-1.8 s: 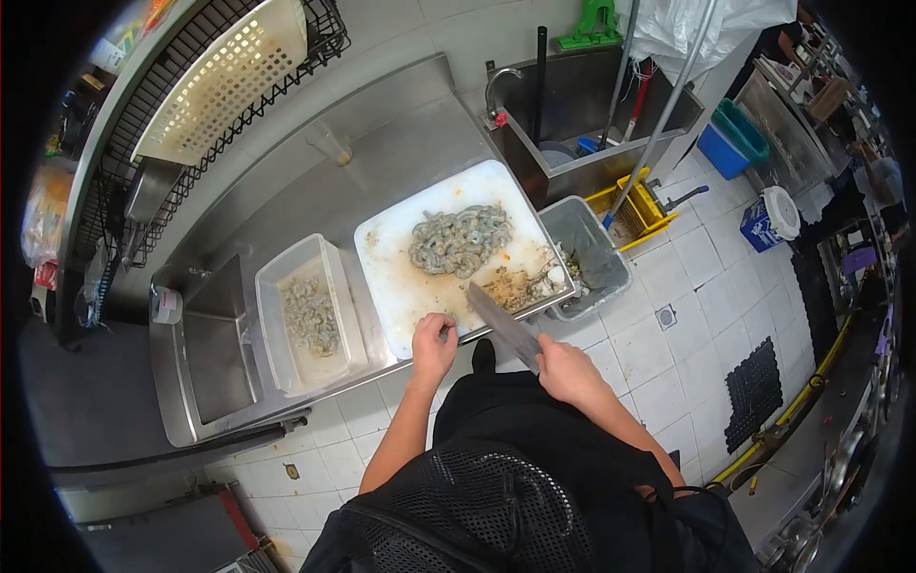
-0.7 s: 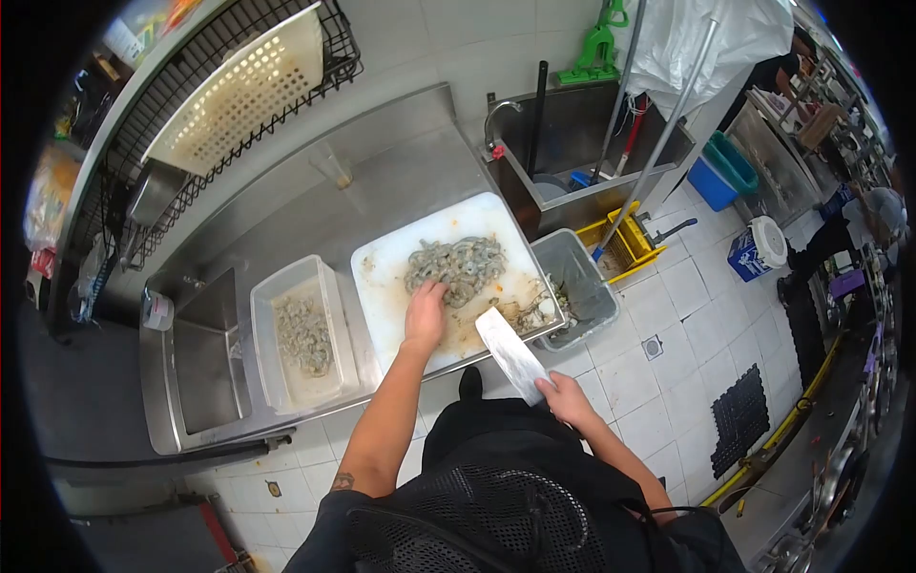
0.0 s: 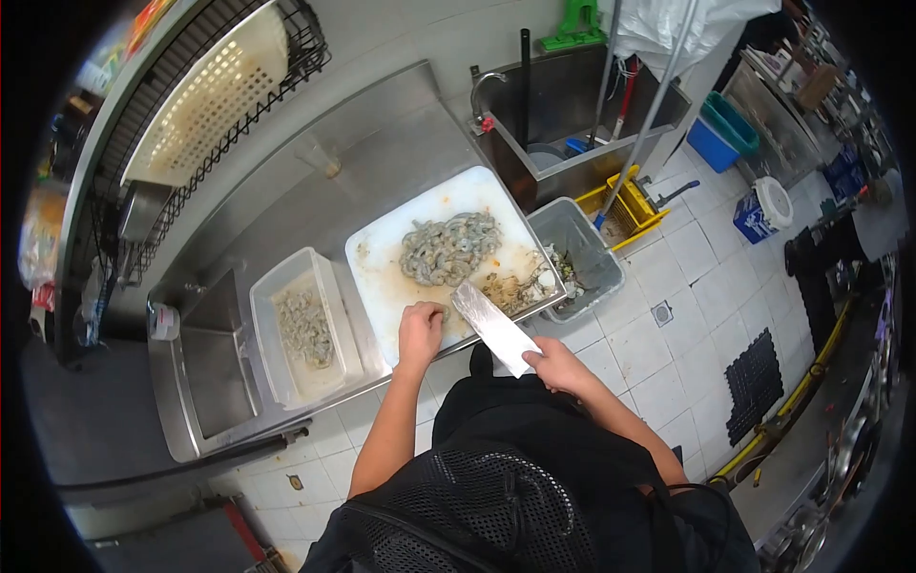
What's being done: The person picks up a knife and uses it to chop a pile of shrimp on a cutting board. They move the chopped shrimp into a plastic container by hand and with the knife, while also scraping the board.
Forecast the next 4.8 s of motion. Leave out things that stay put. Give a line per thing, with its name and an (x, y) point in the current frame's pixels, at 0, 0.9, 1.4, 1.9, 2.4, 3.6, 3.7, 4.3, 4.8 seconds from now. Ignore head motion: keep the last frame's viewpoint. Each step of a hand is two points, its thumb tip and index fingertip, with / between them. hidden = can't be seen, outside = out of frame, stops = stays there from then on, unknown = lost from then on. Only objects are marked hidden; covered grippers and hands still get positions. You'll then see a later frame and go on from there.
raw shrimp: (439, 312) (444, 315) (445, 314) (442, 322) (439, 329) (302, 318) hidden hidden hidden
raw shrimp: hidden hidden hidden hidden hidden hidden hidden (425, 258) (440, 309)
left hand: (438, 315)/(439, 309) (441, 322)/(441, 310) (441, 319)/(447, 310) (442, 326)/(441, 323) (439, 329)/(437, 327) (318, 319)/(313, 309) (355, 291)/(353, 277) (425, 265)/(427, 257) (437, 313)/(434, 311)
right hand: (524, 353)/(525, 356) (523, 367)/(522, 369) (539, 366)/(540, 364) (535, 367)/(542, 363) (532, 366)/(541, 362) (538, 362)/(548, 358) (536, 364)/(546, 360) (537, 364)/(546, 360) (530, 359)/(536, 357)

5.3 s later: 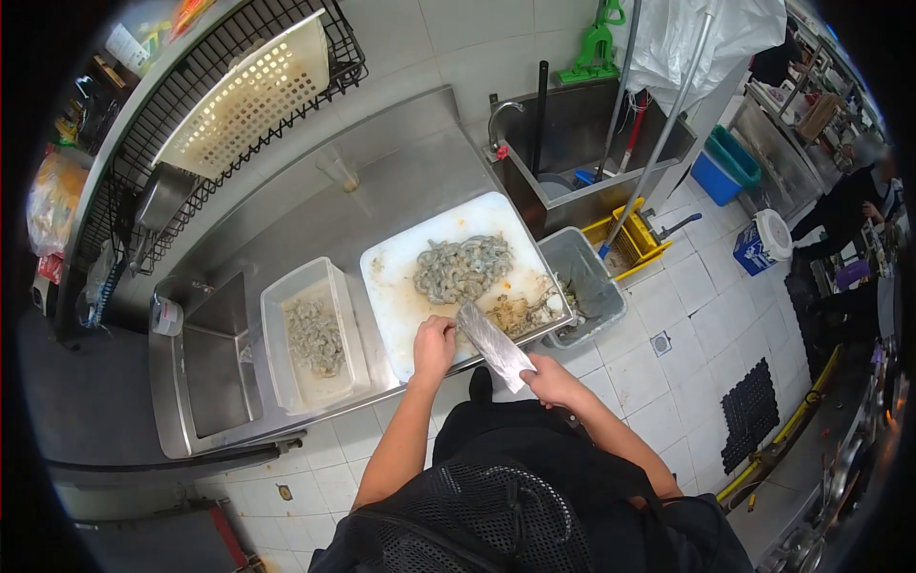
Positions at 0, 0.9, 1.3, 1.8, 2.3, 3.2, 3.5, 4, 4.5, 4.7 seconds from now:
steel cleaver: (495, 347) (517, 362) (504, 351) (491, 344) (507, 349) (520, 337) (524, 340) (509, 347) (502, 347) (510, 359)
raw shrimp: hidden hidden hidden hidden hidden hidden (429, 281) (470, 330) stops
left hand: (451, 329)/(452, 325) (449, 327)/(456, 319) (451, 333)/(454, 329) (453, 332)/(456, 327) (445, 344)/(445, 339) (415, 298)/(414, 284) (435, 286)/(434, 280) (466, 334)/(467, 329) stops
right hand: (521, 372)/(520, 371) (545, 390)/(546, 388) (530, 385)/(536, 381) (523, 373)/(528, 365) (535, 380)/(542, 374) (545, 374)/(554, 368) (548, 377)/(556, 371) (536, 377)/(545, 375) (527, 378)/(526, 377) (535, 389)/(532, 389)

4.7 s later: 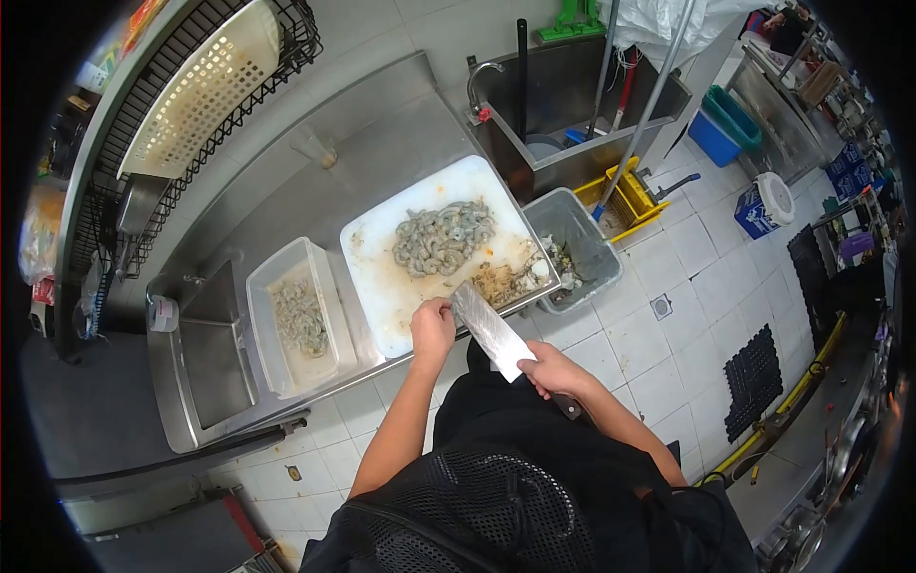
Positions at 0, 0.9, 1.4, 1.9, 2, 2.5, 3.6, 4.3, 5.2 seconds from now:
steel cleaver: (492, 331) (514, 317) (483, 330) (486, 330) (489, 329) (491, 315) (503, 354) (496, 337) (516, 304)
raw shrimp: (451, 307) (446, 310) (405, 309) hidden hidden hidden hidden hidden hidden
raw shrimp: hidden hidden hidden (406, 267) (409, 266) (445, 297) (447, 308) (440, 307) hidden
left hand: (444, 310)/(449, 304) (445, 316)/(445, 312) (405, 313)/(402, 311) (405, 272)/(399, 262) (413, 272)/(407, 262) (441, 301)/(441, 294) (442, 307)/(440, 300) (430, 309)/(432, 304) (418, 277)/(418, 268)
right hand: (520, 362)/(517, 362) (546, 359)/(553, 355) (521, 359)/(529, 353) (522, 359)/(532, 353) (526, 358)/(535, 352) (524, 349)/(529, 346) (538, 377)/(534, 377) (528, 363)/(530, 364) (542, 346)/(552, 343)

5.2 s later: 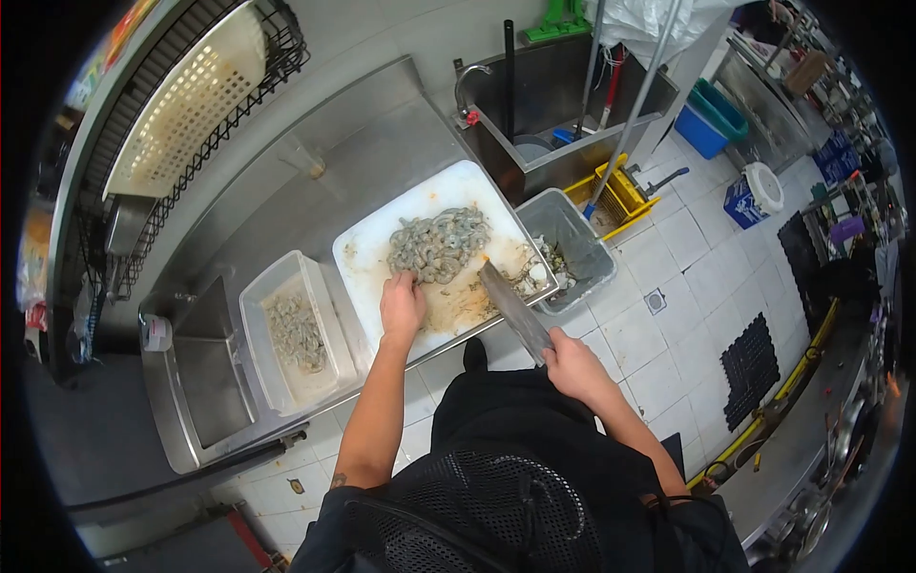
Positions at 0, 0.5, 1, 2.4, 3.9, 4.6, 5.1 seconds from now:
steel cleaver: (517, 311) (502, 317) (491, 328) (508, 334) (513, 308) (498, 330) (493, 327)
raw shrimp: (408, 276) (426, 284) (440, 305) (448, 309) (295, 332) hidden hidden
raw shrimp: hidden hidden hidden hidden hidden (405, 268) (425, 310)
left hand: (415, 287)/(414, 278) (425, 289)/(424, 285) (439, 308)/(438, 304) (440, 310)/(445, 305) (304, 335)/(302, 328) (408, 280)/(406, 272) (420, 306)/(423, 301)
right hand: (546, 351)/(555, 348) (533, 356)/(540, 353) (520, 359)/(521, 359) (538, 365)/(536, 363) (541, 355)/(551, 347) (527, 364)/(536, 358) (527, 358)/(534, 351)

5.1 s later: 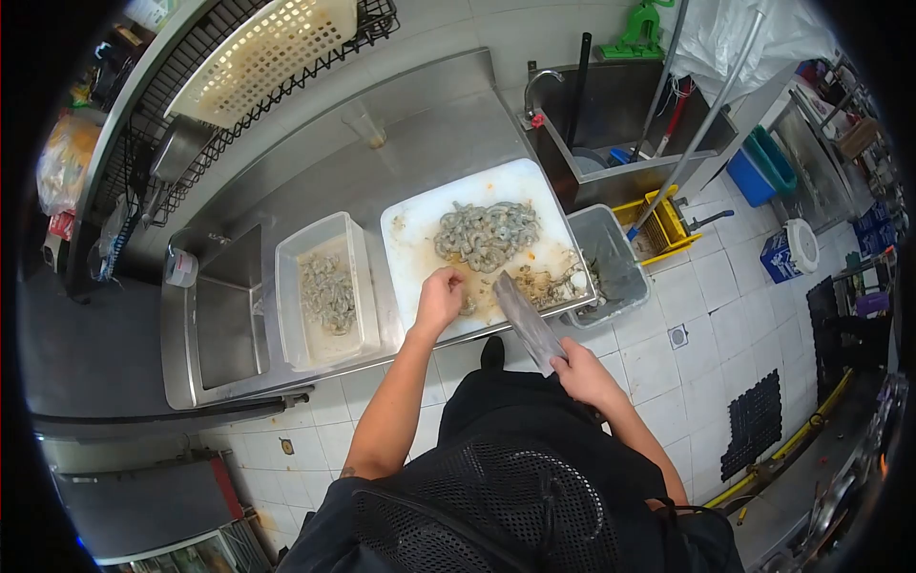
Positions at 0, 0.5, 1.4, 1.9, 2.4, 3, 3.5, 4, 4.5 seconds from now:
steel cleaver: (528, 322) (511, 324) (522, 353) (531, 341) (515, 336) (527, 319) (542, 311) (526, 324) (532, 314)
left hand: (460, 289)/(464, 284) (467, 306)/(467, 302) (467, 313)/(470, 301) (467, 310)/(471, 306) (466, 312)/(469, 297) (466, 309)/(470, 300) (466, 304)/(467, 300) (474, 302)/(472, 296) (470, 297)/(470, 292)
right hand: (555, 358)/(563, 354) (539, 354)/(542, 356) (551, 377)/(546, 379) (560, 372)/(561, 373) (543, 370)/(548, 370) (552, 354)/(557, 349) (568, 350)/(575, 345) (553, 360)/(559, 356) (555, 351)/(563, 347)

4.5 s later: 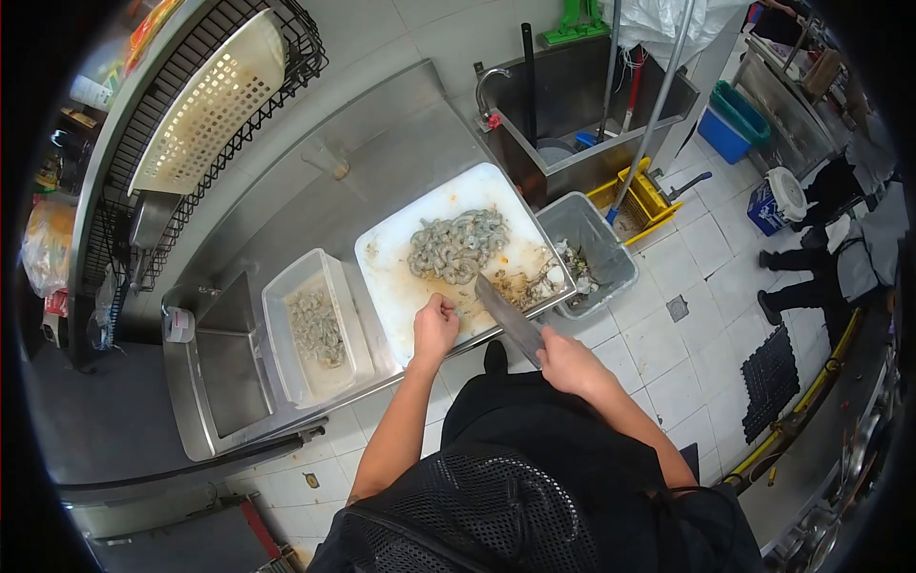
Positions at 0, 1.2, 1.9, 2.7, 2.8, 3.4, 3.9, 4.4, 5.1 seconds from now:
steel cleaver: (510, 319) (501, 316) (494, 324) (560, 357) (562, 344) (506, 328) (493, 331) (503, 348) (506, 344)
raw shrimp: (447, 308) (443, 310) (408, 312) hidden hidden hidden hidden hidden hidden
raw shrimp: hidden hidden hidden (408, 262) (408, 265) (451, 312) stops
left hand: (449, 312)/(448, 307) (445, 313)/(446, 308) (400, 312)/(403, 307) (409, 275)/(412, 263) (408, 272)/(409, 262) (446, 314)/(448, 310) stops
right hand: (538, 352)/(546, 346) (531, 351)/(539, 345) (530, 352)/(536, 344) (586, 374)/(589, 387) (588, 370)/(589, 384) (532, 359)/(533, 355) (519, 360)/(518, 358) (531, 376)/(531, 376) (540, 373)/(544, 369)

